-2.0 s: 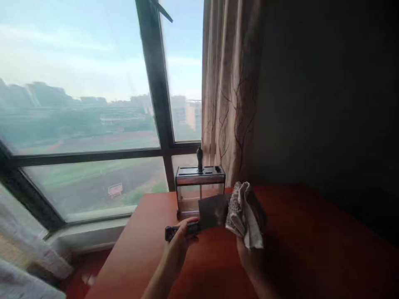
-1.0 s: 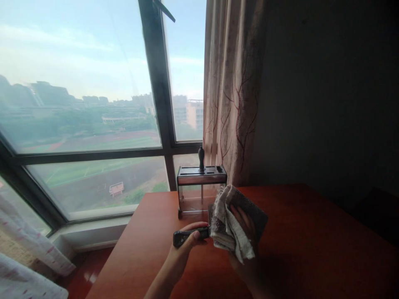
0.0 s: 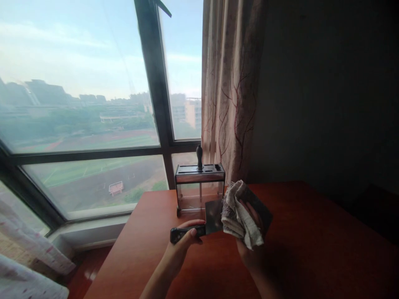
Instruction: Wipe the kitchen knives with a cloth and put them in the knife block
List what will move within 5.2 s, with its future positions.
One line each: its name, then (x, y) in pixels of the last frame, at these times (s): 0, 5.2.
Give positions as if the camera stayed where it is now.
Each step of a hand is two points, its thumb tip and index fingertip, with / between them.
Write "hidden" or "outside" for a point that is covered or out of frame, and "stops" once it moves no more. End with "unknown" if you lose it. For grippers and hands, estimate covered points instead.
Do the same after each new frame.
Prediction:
black-handled cleaver: (214, 219) (223, 225)
left hand: (195, 230)/(201, 223) (190, 223)/(195, 242)

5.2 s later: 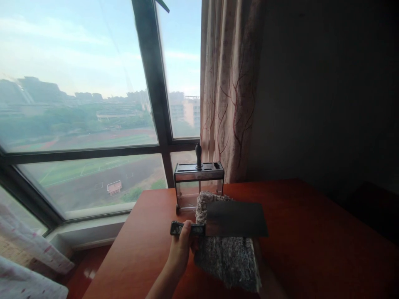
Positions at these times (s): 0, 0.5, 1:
black-handled cleaver: (222, 222) (216, 209) (208, 202)
gray folded cloth: hidden (245, 229) (232, 232)
left hand: (189, 221)/(195, 239) (186, 220)/(194, 234) (177, 219)/(188, 227)

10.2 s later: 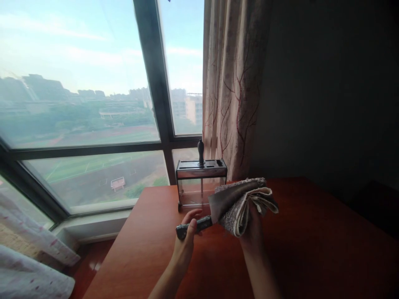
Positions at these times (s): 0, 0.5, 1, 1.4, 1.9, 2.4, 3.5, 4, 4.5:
black-handled cleaver: (219, 205) (220, 203) (222, 205) (226, 209) (219, 198) (225, 206) (222, 204) (216, 203) (207, 204)
gray folded cloth: (246, 208) (237, 213) (241, 209) (253, 208) (219, 216) hidden (239, 207) (256, 201) (227, 210)
left hand: (195, 218)/(201, 213) (196, 223)/(203, 211) (204, 223)/(208, 215) (203, 226)/(210, 217) (202, 224)/(203, 211) (203, 222)/(212, 223) (203, 223)/(209, 227) (188, 214)/(198, 216) (190, 213)/(198, 215)
right hand: (249, 199)/(242, 193) (239, 204)/(230, 202) (246, 200)/(235, 196) (259, 201)/(250, 197) (222, 211)/(219, 204) unknown

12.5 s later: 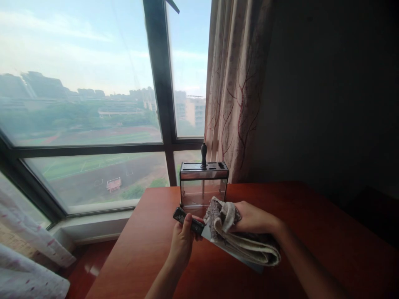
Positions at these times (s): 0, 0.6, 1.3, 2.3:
black-handled cleaver: (211, 238) (206, 231) (212, 245) (209, 229)
gray folded cloth: (238, 235) (241, 238) (228, 237) (237, 224)
left hand: (192, 215)/(201, 222) (182, 210)/(192, 219) (187, 214)/(197, 224) (191, 216)/(198, 229)
right hand: (227, 233)/(220, 222) (228, 236)/(220, 219) (219, 235)/(215, 219) (228, 224)/(227, 212)

